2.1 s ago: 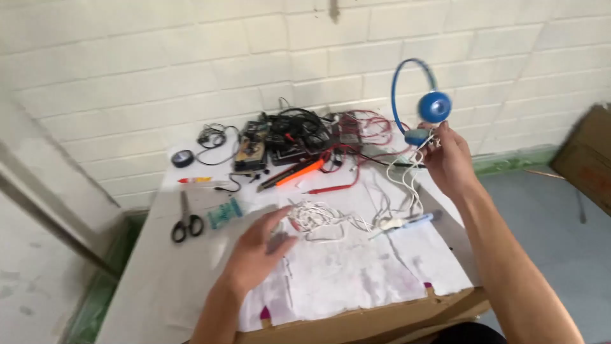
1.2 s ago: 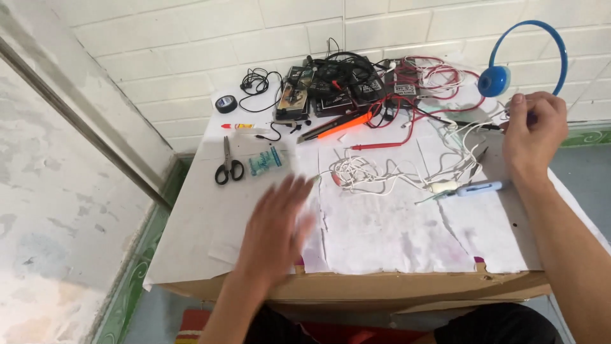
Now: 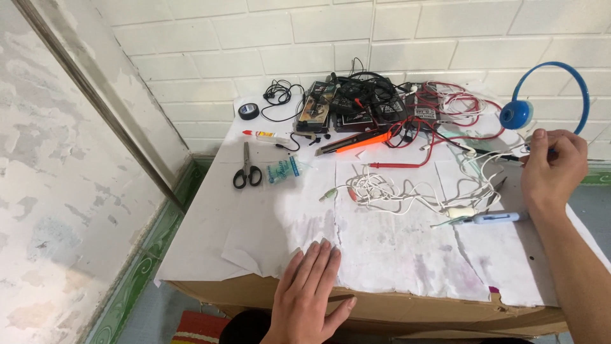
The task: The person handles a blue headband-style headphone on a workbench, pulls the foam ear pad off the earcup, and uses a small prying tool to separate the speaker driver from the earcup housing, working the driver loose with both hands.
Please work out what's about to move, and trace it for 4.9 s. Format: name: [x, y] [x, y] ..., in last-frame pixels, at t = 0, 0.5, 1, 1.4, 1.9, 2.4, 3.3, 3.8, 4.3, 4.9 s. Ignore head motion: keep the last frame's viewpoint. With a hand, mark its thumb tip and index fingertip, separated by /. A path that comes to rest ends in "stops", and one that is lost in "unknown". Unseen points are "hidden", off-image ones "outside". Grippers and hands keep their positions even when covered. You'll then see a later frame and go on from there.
left hand: [351, 300]/[336, 252] [351, 298]/[337, 251] [339, 224]/[347, 204] [329, 214]/[352, 194] [338, 204]/[342, 207] [352, 206]/[344, 194] [332, 216]/[332, 193] [336, 210]/[332, 208] [340, 208]/[337, 208] [342, 207]/[338, 207]

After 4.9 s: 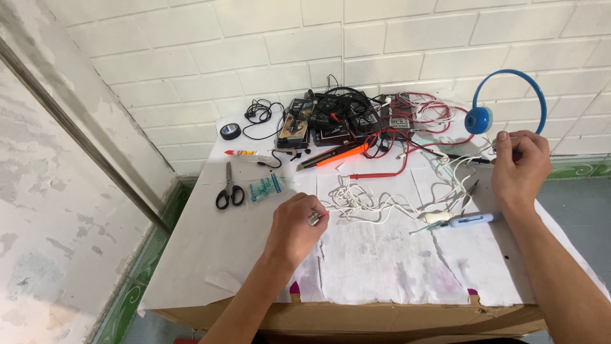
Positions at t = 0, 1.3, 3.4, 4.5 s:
blue headphones: [508, 109] [447, 73] [396, 148] [369, 192]
white headphone cable with plugs: [374, 202] [310, 215] [244, 237] [244, 237]
round speaker driver with pale blue pad: hidden [460, 113] [408, 181] [383, 211]
left hand: [323, 218]/[320, 219] [223, 206]/[218, 187] outside/[230, 244] [307, 281]/[312, 213]
right hand: [500, 134]/[497, 153] [463, 109]/[466, 123] [413, 203]/[400, 194] [398, 205]/[394, 188]

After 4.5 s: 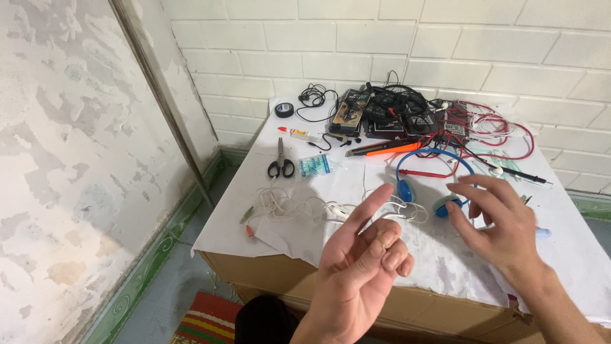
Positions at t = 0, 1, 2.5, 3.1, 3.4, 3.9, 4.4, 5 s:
blue headphones: [433, 184] [433, 184] [441, 179] [477, 102] [465, 123] [434, 139] [420, 144] [432, 129]
round speaker driver with pale blue pad: [445, 204] [445, 204] [439, 205] [431, 192] [427, 186] [421, 176] [416, 176] hidden
left hand: [384, 245]/[388, 190] [420, 281]/[374, 192] [450, 218]/[445, 182] [451, 155]/[470, 145] [453, 166]/[468, 161] [428, 182]/[442, 166] [427, 170]/[428, 164] [452, 173]/[449, 168]
right hand: [452, 205]/[452, 188] [445, 285]/[435, 269] [541, 245]/[540, 229] [499, 117]/[488, 128] [472, 133]/[458, 147] [466, 142]/[450, 155] [451, 148]/[438, 161] [448, 147]/[438, 164]

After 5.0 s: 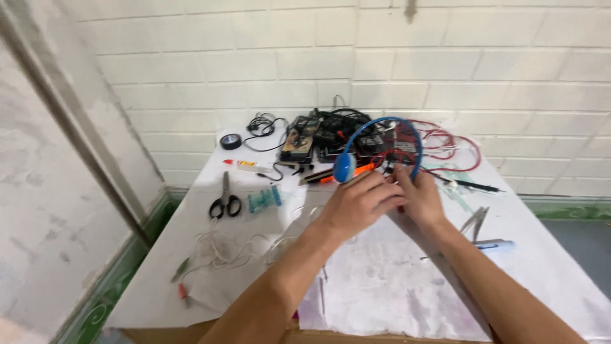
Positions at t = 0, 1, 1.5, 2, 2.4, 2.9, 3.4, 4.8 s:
blue headphones: [378, 153] [327, 196] [319, 197] [313, 191] [318, 195] [323, 201] stops
orange and black utility knife: [334, 174] [334, 174] [334, 174] [334, 174] [334, 174] [345, 175] [408, 164] [402, 186]
left hand: [404, 198]/[401, 193] [341, 154]/[325, 167] [335, 160]/[329, 162] [312, 165]/[296, 145] [311, 143]/[293, 126] [321, 142]/[322, 162] [325, 153]/[325, 133] [332, 168]/[329, 158]
right hand: [398, 169]/[391, 187] [360, 196]/[357, 185] [375, 199]/[376, 193] [364, 187]/[363, 181] [352, 175]/[347, 158] [366, 186]/[372, 174] [417, 182]/[428, 162] [404, 189]/[400, 177]

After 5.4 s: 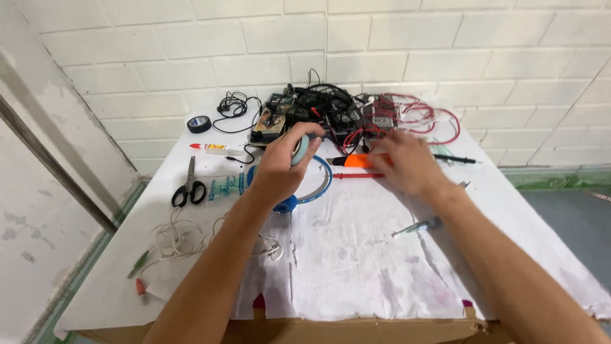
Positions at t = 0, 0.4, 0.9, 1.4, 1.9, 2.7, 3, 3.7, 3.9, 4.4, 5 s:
round speaker driver with pale blue pad: [301, 149] [303, 143] [296, 128] [292, 129] [305, 155] [292, 143] [295, 137] [324, 137] [334, 147] [343, 151] [350, 162]
orange and black utility knife: [359, 161] [365, 156] [365, 156] [365, 156] [377, 150] [374, 152] [397, 125] [385, 158] [383, 159] [381, 163] [395, 162]
red test probe: [357, 176] [357, 174] [384, 144] [378, 131] [371, 168] stops
left hand: [319, 139]/[325, 128] [317, 141]/[311, 134] [300, 131]/[303, 108] [300, 132]/[301, 113] [317, 148]/[331, 139] [297, 124]/[315, 118] [295, 116]/[313, 135] [322, 138]/[330, 121] [338, 151]/[332, 130] [343, 153]/[336, 139] [352, 170]/[346, 161]
right hand: [370, 158]/[373, 147] [372, 183]/[373, 172] [403, 136]/[404, 159] [389, 146]/[385, 128] [386, 163]/[386, 144] [377, 167]/[381, 145] [381, 144]/[402, 108] [355, 148]/[361, 149] [356, 152]/[374, 137] [385, 155]/[380, 145] [374, 158]/[378, 157]

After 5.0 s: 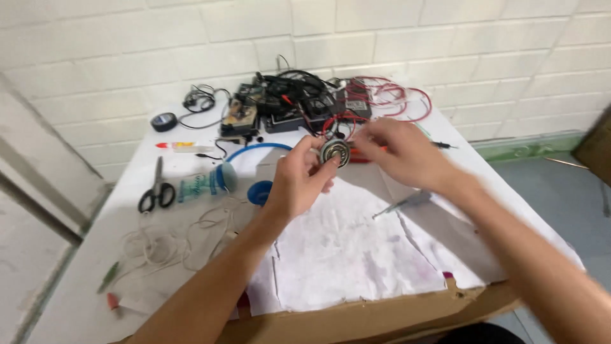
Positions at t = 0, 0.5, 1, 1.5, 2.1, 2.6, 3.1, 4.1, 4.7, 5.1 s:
round speaker driver with pale blue pad: [334, 153] [339, 166] [309, 146] [312, 154] [310, 163] [313, 163] [309, 164] [309, 162] [312, 167] [316, 165]
light blue screwdriver: [409, 202] [435, 178] [409, 204] [461, 121] [431, 147] [455, 121] [445, 115] [461, 104] [433, 114] [415, 109]
left hand: [337, 160]/[330, 152] [337, 171]/[336, 163] [312, 152]/[316, 129] [312, 159]/[325, 130] [339, 169]/[336, 155] [338, 167]/[339, 152] [336, 168]/[339, 153] [334, 166]/[340, 153] [338, 171]/[342, 159] [340, 169]/[346, 156]
right hand: [357, 147]/[361, 146] [451, 180]/[449, 171] [403, 216]/[401, 195] [445, 144]/[450, 140] [431, 158]/[434, 158] [443, 142]/[450, 138] [429, 133]/[438, 130] [439, 130]/[440, 126] [419, 145]/[426, 137] [401, 144]/[412, 134]

